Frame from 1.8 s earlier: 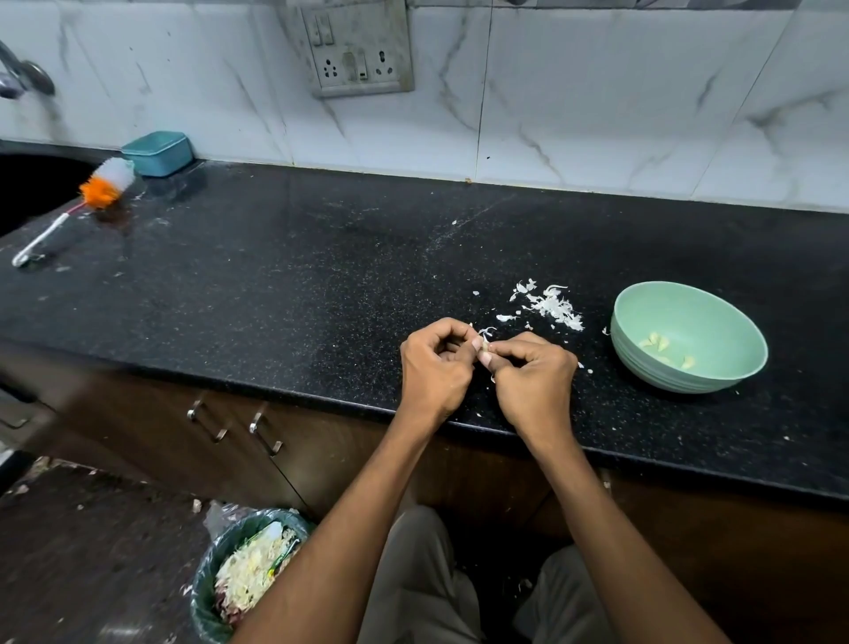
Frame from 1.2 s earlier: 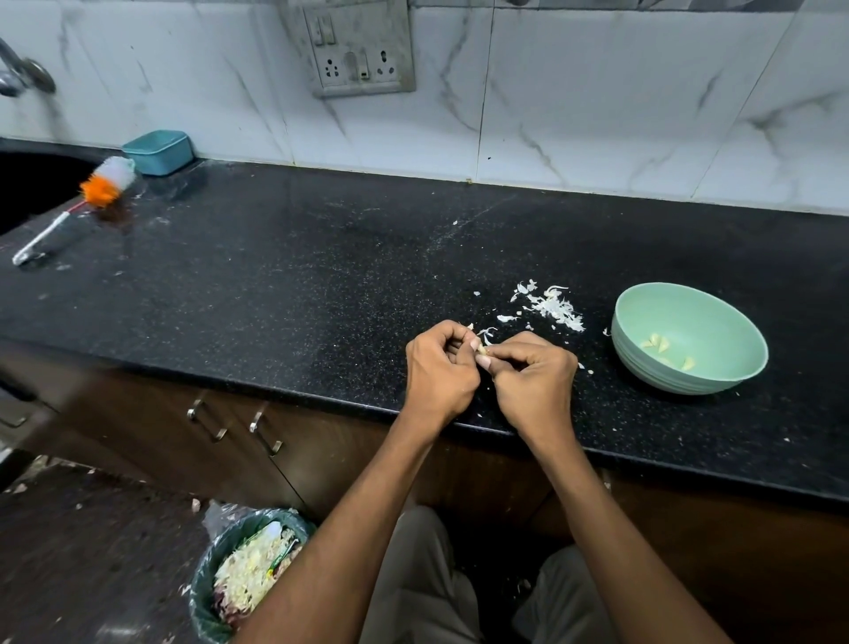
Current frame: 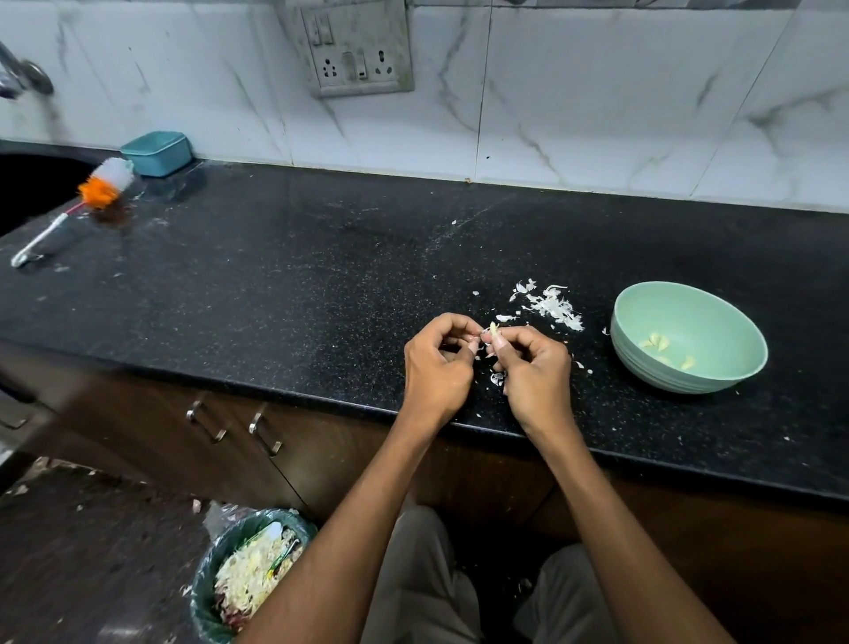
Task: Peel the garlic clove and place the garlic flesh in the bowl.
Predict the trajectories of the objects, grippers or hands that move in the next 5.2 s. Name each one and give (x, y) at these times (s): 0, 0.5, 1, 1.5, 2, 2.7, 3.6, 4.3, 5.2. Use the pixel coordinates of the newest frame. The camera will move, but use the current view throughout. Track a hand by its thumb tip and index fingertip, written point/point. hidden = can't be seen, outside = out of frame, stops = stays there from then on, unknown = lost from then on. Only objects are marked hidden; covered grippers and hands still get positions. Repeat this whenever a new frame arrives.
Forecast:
small garlic clove: (494, 332) (486, 336) (491, 345) (490, 347) (487, 350) (478, 348) (482, 347) (480, 339) (491, 330)
left hand: (470, 344)/(480, 335) (476, 340)/(480, 332) (478, 355)/(485, 342) (478, 352)/(485, 346) (477, 340)/(481, 346) (471, 339)/(477, 343) (475, 345)/(481, 346) (473, 343)/(481, 337) (492, 339)/(489, 319)
right hand: (494, 338)/(486, 340) (489, 345)/(482, 342) (494, 351)/(481, 350) (495, 346)/(485, 357) (491, 344)/(482, 351) (477, 351)/(476, 354) (482, 352)/(479, 348) (518, 343)/(508, 367) (517, 346)/(509, 313)

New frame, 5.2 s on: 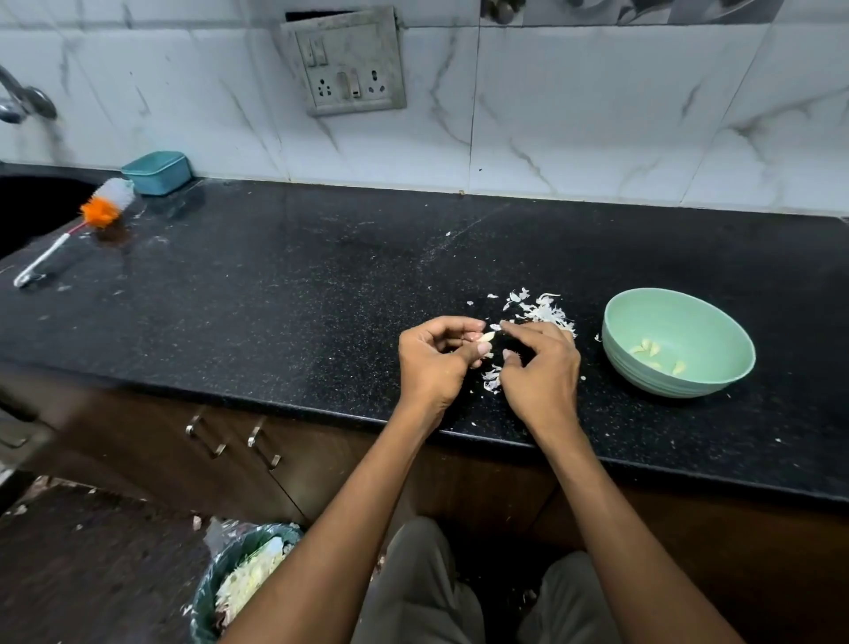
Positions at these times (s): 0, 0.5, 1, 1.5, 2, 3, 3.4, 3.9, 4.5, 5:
small garlic clove: (486, 339) (625, 321) hidden hidden hidden hidden hidden hidden hidden hidden
small garlic clove: (461, 336) (461, 336) (461, 336) (461, 336) (454, 341) (465, 348) (460, 330) (487, 336) (496, 347) (493, 350)
left hand: (487, 348)/(483, 329) (595, 320)/(623, 307) (576, 310)/(610, 287) (442, 316)/(453, 300) (445, 354)/(452, 336) (462, 343)/(462, 346) (452, 331)/(455, 336) (479, 337)/(483, 337) (484, 339)/(487, 340) (486, 342)/(489, 339)
right hand: (512, 355)/(504, 322) (516, 366)/(518, 347) (520, 350)/(519, 344) (523, 343)/(512, 321) (465, 340)/(452, 328) (542, 337)/(529, 322) (489, 354)/(480, 343) (499, 344)/(494, 336) (502, 347)/(491, 349) (499, 350)/(491, 352)

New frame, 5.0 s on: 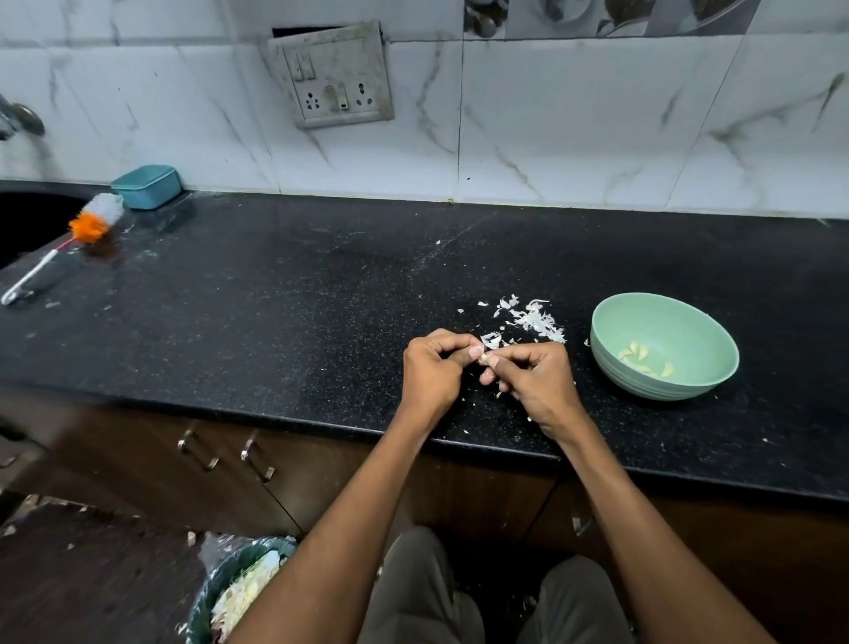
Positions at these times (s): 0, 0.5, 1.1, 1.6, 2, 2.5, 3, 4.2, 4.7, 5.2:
left hand: (476, 350)/(479, 347) (480, 353)/(484, 351) (477, 348)/(482, 343) (474, 350)/(483, 354) (469, 353)/(478, 363) (469, 358)/(481, 366) (472, 352)/(485, 360) (473, 354)/(483, 369) (476, 353)/(479, 376) (464, 354)/(473, 378)

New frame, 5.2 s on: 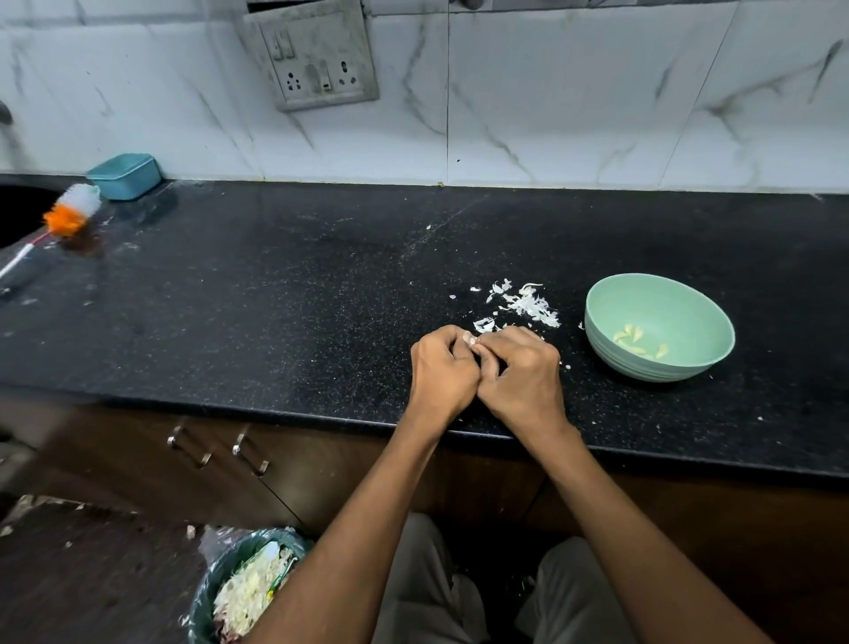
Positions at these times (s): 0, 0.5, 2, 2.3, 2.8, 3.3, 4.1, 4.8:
small garlic clove: (471, 341) (466, 336) (468, 355) (466, 359) (478, 332) (475, 334) (478, 340) (480, 350)
left hand: (457, 341)/(466, 365) (456, 332)/(473, 349) (453, 362)/(461, 365) (457, 366)/(463, 367) (462, 344)/(468, 344) (469, 337)/(465, 335) (467, 343)/(469, 338) (455, 355)/(470, 352)
right hand: (487, 346)/(479, 347) (484, 348)/(471, 333) (497, 358)/(472, 347) (491, 357)/(468, 346) (480, 338)/(477, 323) (482, 337)/(474, 329) (482, 339)/(478, 336) (482, 346)/(478, 352)

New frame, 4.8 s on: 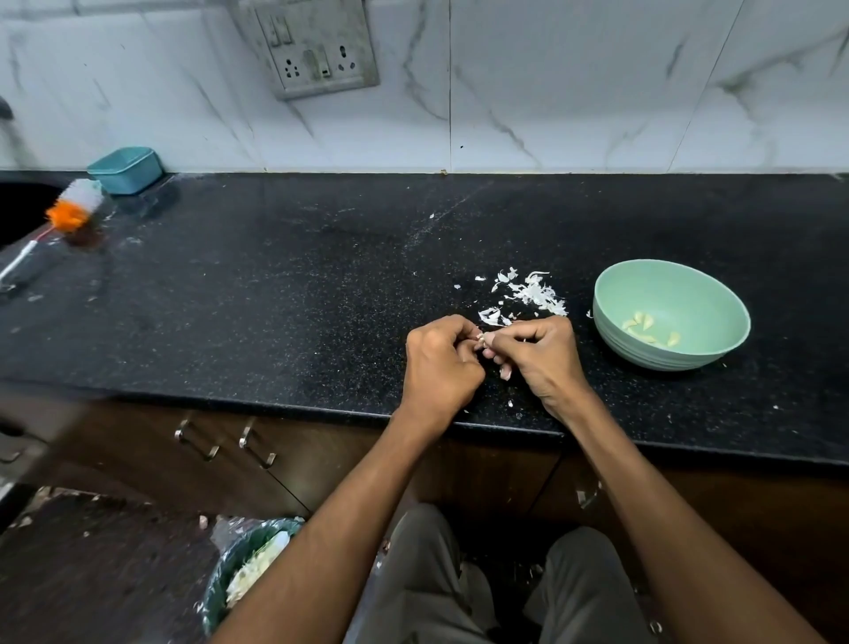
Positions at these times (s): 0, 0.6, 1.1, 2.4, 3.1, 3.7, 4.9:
small garlic clove: (486, 340) (485, 341) (485, 330) (484, 332) (469, 328) (472, 332) (480, 334)
left hand: (460, 346)/(475, 343) (460, 346)/(474, 342) (462, 338)/(474, 334) (473, 337)/(475, 334) (458, 316)/(461, 326) (462, 321)/(465, 328) (469, 328)/(477, 330)

